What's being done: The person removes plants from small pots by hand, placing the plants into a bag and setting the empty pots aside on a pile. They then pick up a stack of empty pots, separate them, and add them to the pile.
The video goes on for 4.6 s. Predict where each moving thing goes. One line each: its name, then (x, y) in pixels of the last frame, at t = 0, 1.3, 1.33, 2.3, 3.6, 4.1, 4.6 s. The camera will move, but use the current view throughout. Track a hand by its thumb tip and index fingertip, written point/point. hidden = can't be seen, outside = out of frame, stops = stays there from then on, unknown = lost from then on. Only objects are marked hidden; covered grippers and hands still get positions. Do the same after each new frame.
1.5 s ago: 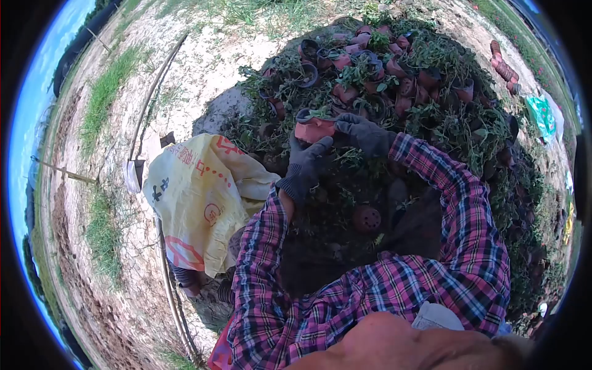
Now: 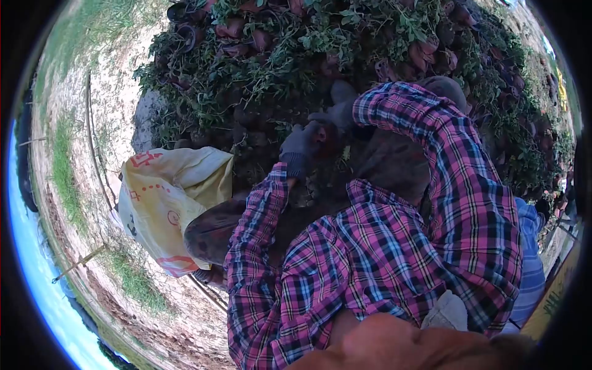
small red plastic pot: hidden (183, 38) (184, 37) (223, 112) (188, 134) (225, 124) (320, 137)
left hand: (317, 147)/(314, 124) (208, 128)/(201, 123) (208, 129)/(202, 123) (230, 132)/(210, 116) (188, 159)/(174, 147) (211, 135)/(204, 121) (308, 140)/(306, 124)
right hand: (337, 144)/(310, 120) (192, 39)/(195, 35) (193, 40)/(196, 36) (227, 136)/(215, 136) (199, 137)/(184, 129) outside (339, 149)/(312, 121)

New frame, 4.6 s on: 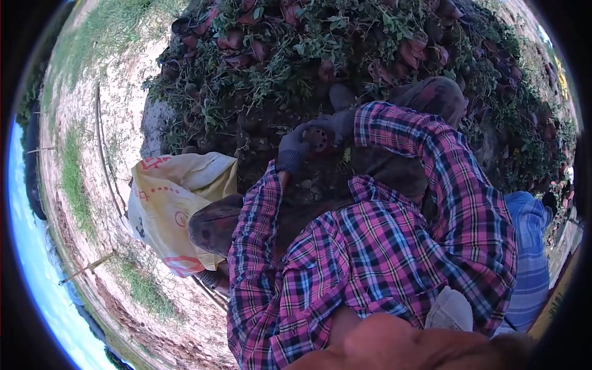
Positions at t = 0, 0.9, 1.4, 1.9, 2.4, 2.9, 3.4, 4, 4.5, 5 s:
small red plastic pot: hidden hidden hidden hidden hidden hidden hidden hidden (194, 91) (245, 123)
left hand: (306, 142)/(304, 127) (296, 135)/(285, 124) (210, 140)/(197, 128) (195, 157)/(184, 146) (202, 158)/(194, 145) (207, 164)/(195, 152) (212, 165)/(199, 153) (217, 176)/(202, 159) (201, 105)/(199, 98) (256, 142)/(218, 121)
right hand: (336, 149)/(310, 124) (307, 45)/(300, 44) (206, 84)/(206, 82) (160, 77)/(154, 76) (166, 84)/(165, 86) (200, 37)/(191, 39) (223, 52)/(226, 48) (188, 87)/(187, 85) (198, 77)/(206, 79) (230, 115)/(228, 129)

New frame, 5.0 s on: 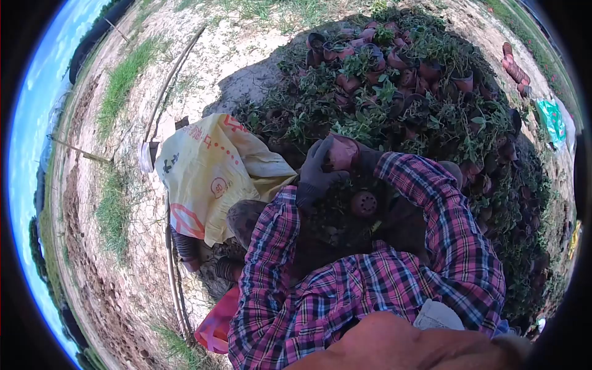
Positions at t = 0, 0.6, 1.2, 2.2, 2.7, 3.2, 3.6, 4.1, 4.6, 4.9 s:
yellow woven sack: (215, 174) (215, 174) (215, 174) (215, 174) (194, 176) (208, 166) (206, 172) stops
small red plastic pot: (341, 153) (339, 154) (325, 171) (364, 202) stops
small red plastic pot: hidden hidden hidden hidden hidden hidden (376, 112) (325, 151) (326, 153) (331, 154)
wilted plant with root ball: hidden hidden hidden hidden hidden hidden (366, 140) (317, 198) (310, 182) (304, 154)
left hand: (345, 171)/(328, 137) (328, 161)/(325, 160) (317, 177)/(316, 176) (312, 169)/(311, 142) (198, 179)/(190, 160) (206, 171)/(197, 153) (336, 129)/(335, 121) (325, 150)/(324, 140) (329, 156)/(332, 152) (323, 157)/(321, 153)
right hand: (333, 139)/(320, 147) (330, 167)/(326, 161) (316, 139)/(313, 128) (368, 207)/(363, 189) (383, 165)/(376, 154) (403, 97)/(404, 92) (386, 106)/(384, 96) (348, 149)/(340, 139) (344, 150)/(330, 140) (352, 151)/(337, 144)

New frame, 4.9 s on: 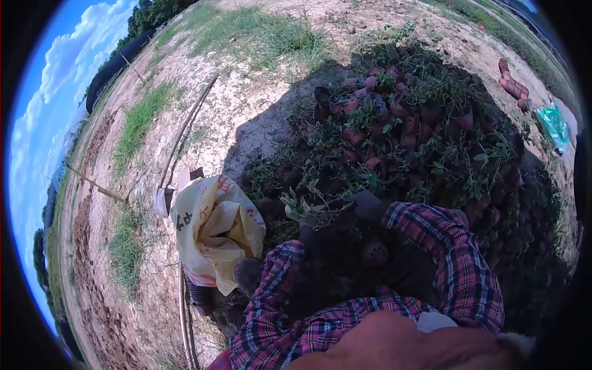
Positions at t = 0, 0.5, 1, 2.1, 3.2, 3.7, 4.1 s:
small red plastic pot: (339, 211) (339, 208) (337, 195) (333, 239) (379, 253) stops
wilted plant with root ball: (313, 212) (313, 187) (364, 175) (340, 184) hidden hidden hidden
left hand: (331, 214)/(329, 210) (311, 198)/(312, 188) (340, 210)/(336, 190) (323, 232)/(324, 226) (383, 262)/(375, 238) (373, 262)/(367, 246) (355, 223)/(353, 214)
right hand: (358, 207)/(343, 201) (349, 195)/(347, 195) (345, 191)/(343, 189) (349, 172)/(348, 180) (381, 266)/(381, 243) (379, 266)/(378, 242) (377, 172)/(379, 167)

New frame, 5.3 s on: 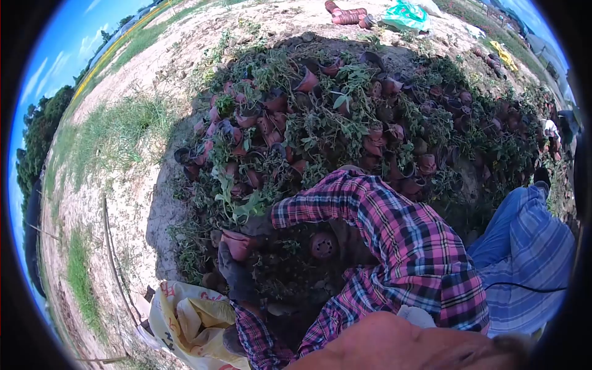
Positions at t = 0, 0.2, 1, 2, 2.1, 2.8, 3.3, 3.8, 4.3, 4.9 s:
small red plastic pot: (238, 244) (244, 236) (269, 207) (284, 259) (288, 257) (322, 250) (322, 251) (322, 248) (312, 245) (319, 244)
leafy green plant: (240, 202) (252, 192) (273, 166) (238, 189) (225, 210) hidden hidden hidden hidden hidden
left hand: (218, 247)/(228, 236) (249, 249)/(225, 236) (251, 261)/(248, 255) (282, 271)/(279, 270) (285, 268)/(284, 266) (326, 257)/(312, 244) (329, 259)/(313, 240) (322, 251)/(313, 241) (304, 248)/(305, 242) (313, 247)/(309, 243)
right hand: (251, 236)/(236, 233) (258, 237)/(239, 232) (260, 204)/(256, 209) (233, 232)/(239, 227) (238, 239)/(233, 232) (335, 255)/(309, 239) (333, 250)/(309, 239) (328, 244)/(318, 237) (320, 237)/(321, 240) (330, 240)/(329, 242)

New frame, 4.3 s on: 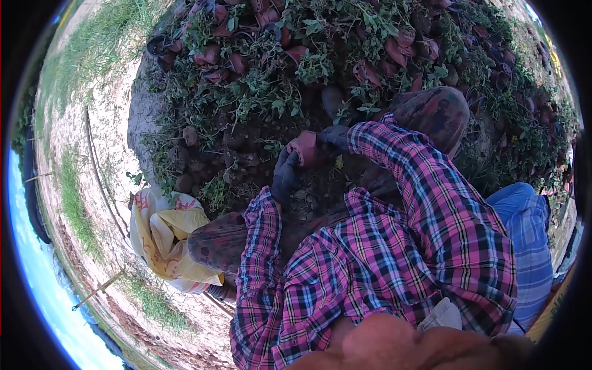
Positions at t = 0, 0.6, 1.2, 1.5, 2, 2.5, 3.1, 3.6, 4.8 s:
small red plastic pot: (296, 55) (296, 55) (296, 55) (296, 55) (297, 52) (266, 69) (248, 149) (257, 132) (266, 128)
left hand: (294, 152)/(296, 143) (305, 153)/(301, 147) (305, 157)/(300, 150) (314, 153)/(299, 138) (321, 162)/(321, 137) (258, 125)/(266, 119) (241, 158)/(234, 147) (252, 158)/(226, 150) (255, 162)/(232, 150)
right hand: (316, 140)/(316, 144) (327, 146)/(325, 147) (328, 141)/(330, 142) (328, 147)/(331, 147) (292, 76)/(300, 76) (265, 78)/(269, 81) (244, 150)/(254, 135) (268, 134)/(257, 130) (266, 141)/(256, 139)

